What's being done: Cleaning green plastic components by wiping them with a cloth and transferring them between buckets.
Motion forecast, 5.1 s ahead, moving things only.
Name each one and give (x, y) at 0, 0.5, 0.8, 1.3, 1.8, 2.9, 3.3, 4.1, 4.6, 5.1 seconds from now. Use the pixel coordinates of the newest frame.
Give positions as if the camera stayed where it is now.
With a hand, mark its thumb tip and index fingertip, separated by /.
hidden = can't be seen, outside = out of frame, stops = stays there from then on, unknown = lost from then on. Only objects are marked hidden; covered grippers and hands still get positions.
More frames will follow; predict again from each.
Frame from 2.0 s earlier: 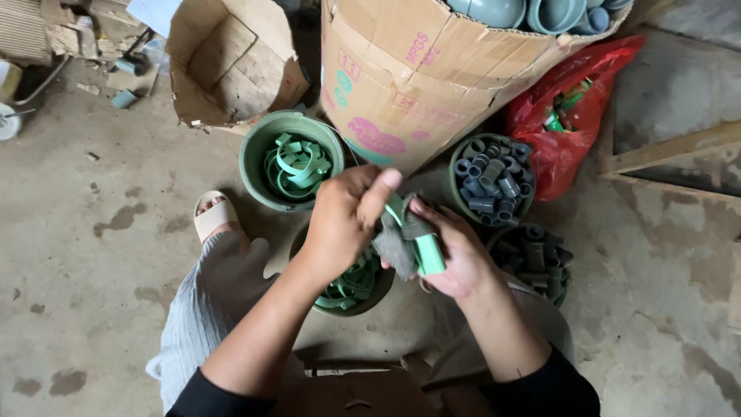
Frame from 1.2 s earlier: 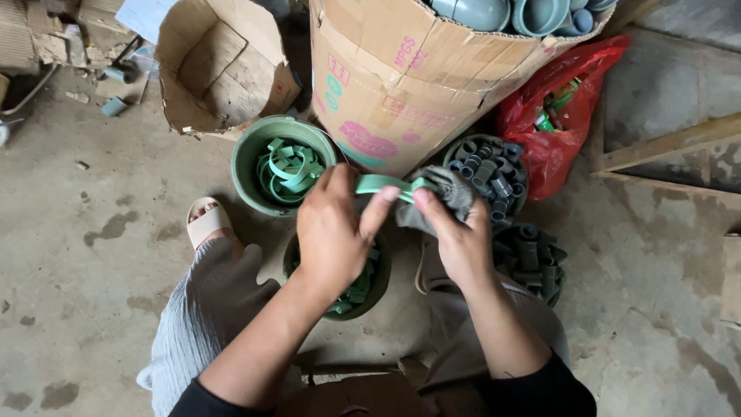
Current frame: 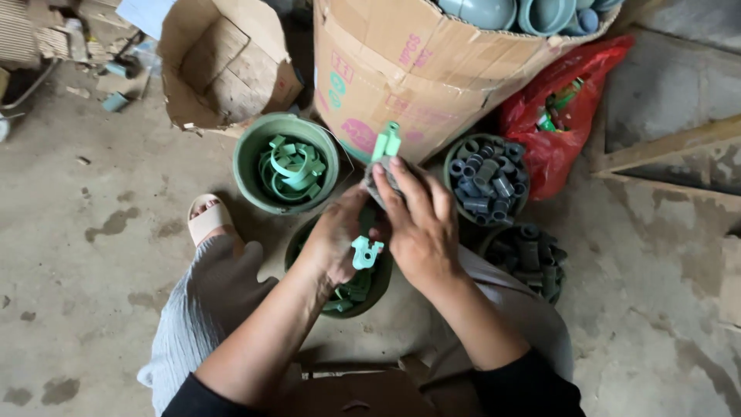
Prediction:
gray wiping cloth: (380, 181) (363, 195) (344, 227) (382, 278) (438, 203) (392, 227) (385, 228) (399, 208) (465, 196) (472, 185)
green plastic pipe clamp: (373, 208) (360, 213) (344, 221) (291, 164) (294, 177) stops
left hand: (370, 182)/(384, 184) (340, 170)/(363, 188) (337, 174)/(363, 187) (283, 159)/(286, 170) (315, 201)/(304, 193) (379, 212)/(382, 218) (377, 210)/(363, 212) (386, 228)/(374, 211) (365, 244)/(352, 250) (342, 254)/(335, 252)
right hand: (361, 231)/(375, 169) (341, 235)/(346, 184) (347, 235)/(334, 211) (385, 265)/(357, 238) (452, 193)/(437, 160) (379, 242)/(389, 192) (430, 201)/(428, 191) (401, 210)/(406, 190) (463, 176)/(472, 176) (489, 177)/(469, 160)

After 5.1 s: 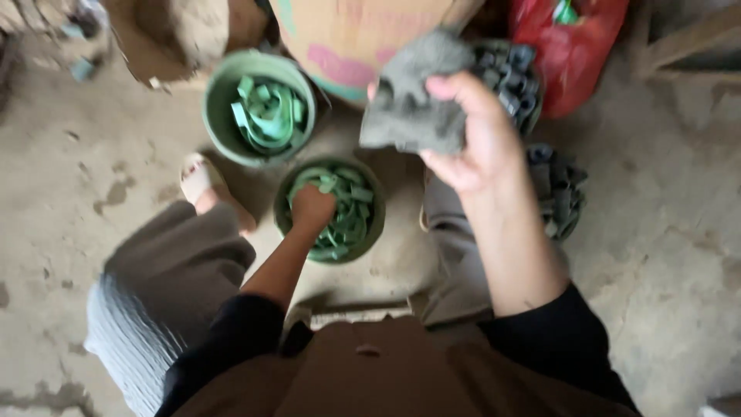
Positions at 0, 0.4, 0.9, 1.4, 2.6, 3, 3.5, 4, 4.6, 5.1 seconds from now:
gray wiping cloth: (415, 98) (295, 138) (269, 146) (281, 140) (368, 149) (387, 154) (365, 154) (348, 172) (345, 141) (345, 138)
green plastic pipe clamp: (318, 185) (312, 159) (255, 124) (265, 150) (326, 178) (341, 173) (322, 137) (310, 192) (329, 139) (315, 142)
left hand: (326, 200)/(321, 199) (288, 135)/(330, 164) (234, 127)/(254, 158) (261, 137)/(265, 179) (315, 178)/(313, 199) (312, 182)/(306, 203) (345, 168)/(342, 163) (299, 143)/(299, 109) (324, 156)/(317, 157) (284, 132)/(294, 134)
right hand: (431, 84)/(408, 66) (297, 137)/(295, 115) (287, 168)/(260, 149) (285, 161)/(261, 123) (340, 121)/(350, 87) (381, 98)/(373, 93) (355, 106)/(358, 114) (325, 150)/(332, 125) (323, 163)/(330, 59) (328, 130)/(328, 146)

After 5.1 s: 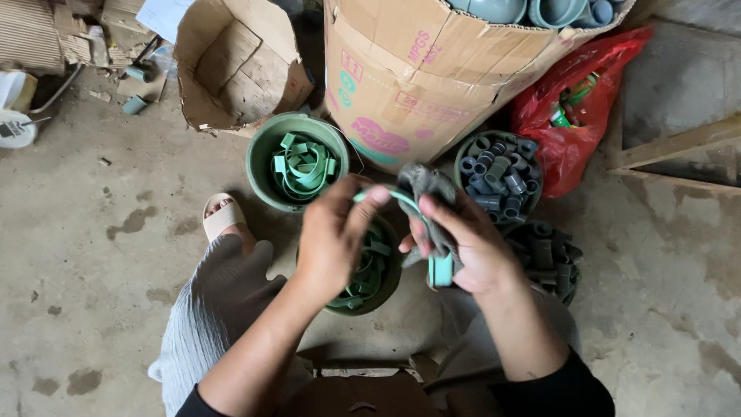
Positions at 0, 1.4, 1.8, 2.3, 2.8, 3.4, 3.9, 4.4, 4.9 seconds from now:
gray wiping cloth: (428, 203) (427, 191) (426, 187) (392, 174) (364, 187) (348, 230) (359, 231) (395, 263) (461, 191)
green plastic pipe clamp: (403, 203) (379, 233) (401, 249) (367, 241) (357, 242) (344, 241) (339, 246) (294, 159) (305, 172)
left hand: (384, 193)/(381, 193) (396, 212)/(394, 237) (418, 224)/(421, 240) (376, 206)/(391, 199) (353, 182)/(387, 209) (343, 177)/(363, 177) (341, 176)/(361, 173) (308, 152)/(290, 143) (328, 194)/(320, 175)
right hand: (417, 195)/(410, 207) (397, 218)/(409, 167) (409, 195)/(419, 160) (387, 187)/(385, 163) (378, 215)/(356, 185) (348, 239)/(335, 218) (360, 244)/(345, 240) (403, 256)/(395, 260) (476, 173)/(471, 159)

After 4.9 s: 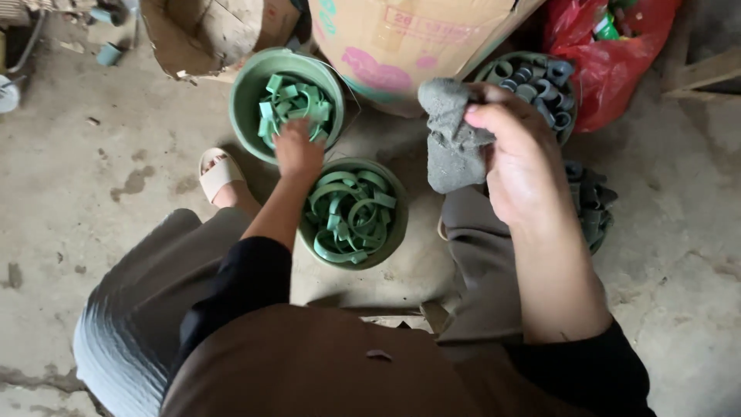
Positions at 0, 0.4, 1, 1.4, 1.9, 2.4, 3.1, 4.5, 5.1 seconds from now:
gray wiping cloth: (454, 137) (467, 123) (462, 112) (425, 104) (398, 138) (392, 165) (432, 102) (393, 147) (394, 162)
green plastic pipe clamp: hidden hidden (356, 192) (344, 158) (352, 166) (348, 192) (396, 171) (369, 201) (374, 204)
left hand: (321, 142)/(310, 120) (328, 208)/(324, 210) (372, 209)/(358, 204) (331, 148)/(340, 178) (328, 161)/(325, 195) (340, 159)/(360, 158) (385, 150)/(388, 194) (363, 123)/(350, 76) (357, 138)/(348, 119)
right hand: (473, 112)/(466, 93) (493, 77)/(494, 56) (478, 91)/(481, 65) (436, 90)/(447, 56) (402, 85)/(393, 110) (375, 199)/(373, 157) (441, 74)/(419, 96) (388, 133)/(380, 121) (381, 165)/(375, 131)

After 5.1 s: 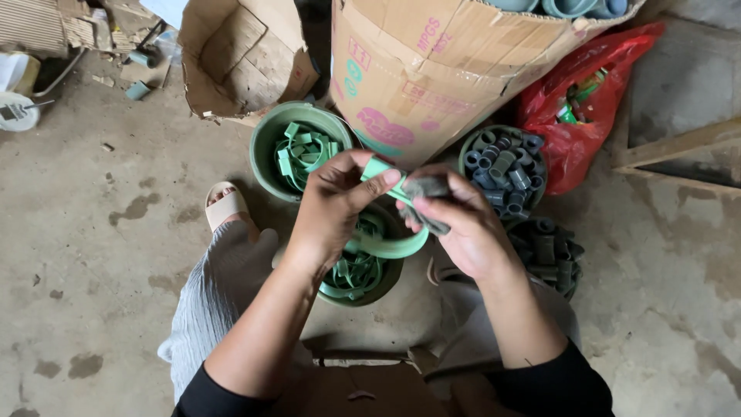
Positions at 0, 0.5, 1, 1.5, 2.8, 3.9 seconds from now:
gray wiping cloth: (426, 199) (437, 198) (451, 197) (424, 183) (454, 189) (434, 172)
green plastic pipe clamp: (408, 232) (407, 210) (418, 193) (413, 217) (374, 187) (392, 205)
left hand: (399, 178)/(391, 164) (355, 153)/(367, 160) (379, 153)/(383, 191) (423, 176)/(413, 208) (348, 145)/(363, 171) (385, 177)/(400, 187)
right hand: (417, 201)/(411, 174) (418, 212)/(421, 176) (430, 202)/(426, 173) (424, 185)/(407, 187) (424, 204)/(428, 160) (429, 183)/(420, 172)

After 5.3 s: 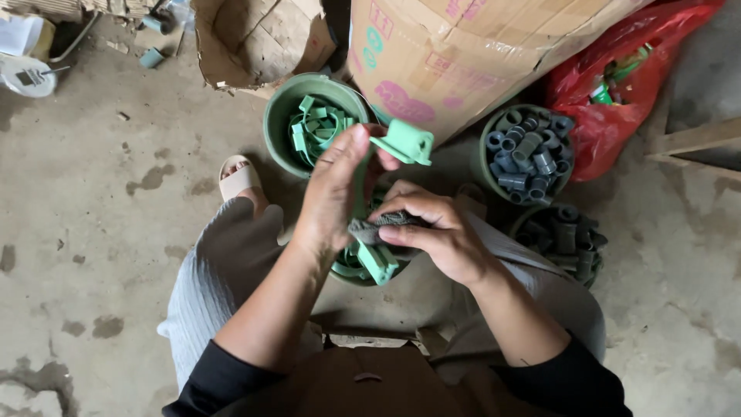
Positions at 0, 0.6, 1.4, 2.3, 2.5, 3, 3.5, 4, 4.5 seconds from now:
gray wiping cloth: (384, 226) (526, 157) (527, 160) (487, 143) (414, 175) (469, 185) (499, 156) (495, 167) (466, 159)
green plastic pipe clamp: (365, 191) (325, 149) (325, 141) stops
green plastic pipe clamp: hidden hidden (350, 248) (389, 184) (370, 193) (416, 198) (423, 163) (433, 159) (398, 153)
left hand: (363, 135)/(384, 130) (298, 154)/(290, 151) (360, 262)/(366, 258) (369, 177)/(366, 198) (362, 151)/(352, 177) (395, 176)/(391, 208) (405, 154)/(392, 188) (420, 172)/(413, 206) (382, 135)/(383, 174)
right hand: (382, 231)/(374, 223) (519, 153)/(514, 142) (552, 131)/(535, 125) (502, 128)/(494, 110) (409, 184)/(392, 149) (485, 123)/(454, 154) (452, 153)/(475, 134) (497, 151)/(494, 138) (477, 154)/(474, 123)

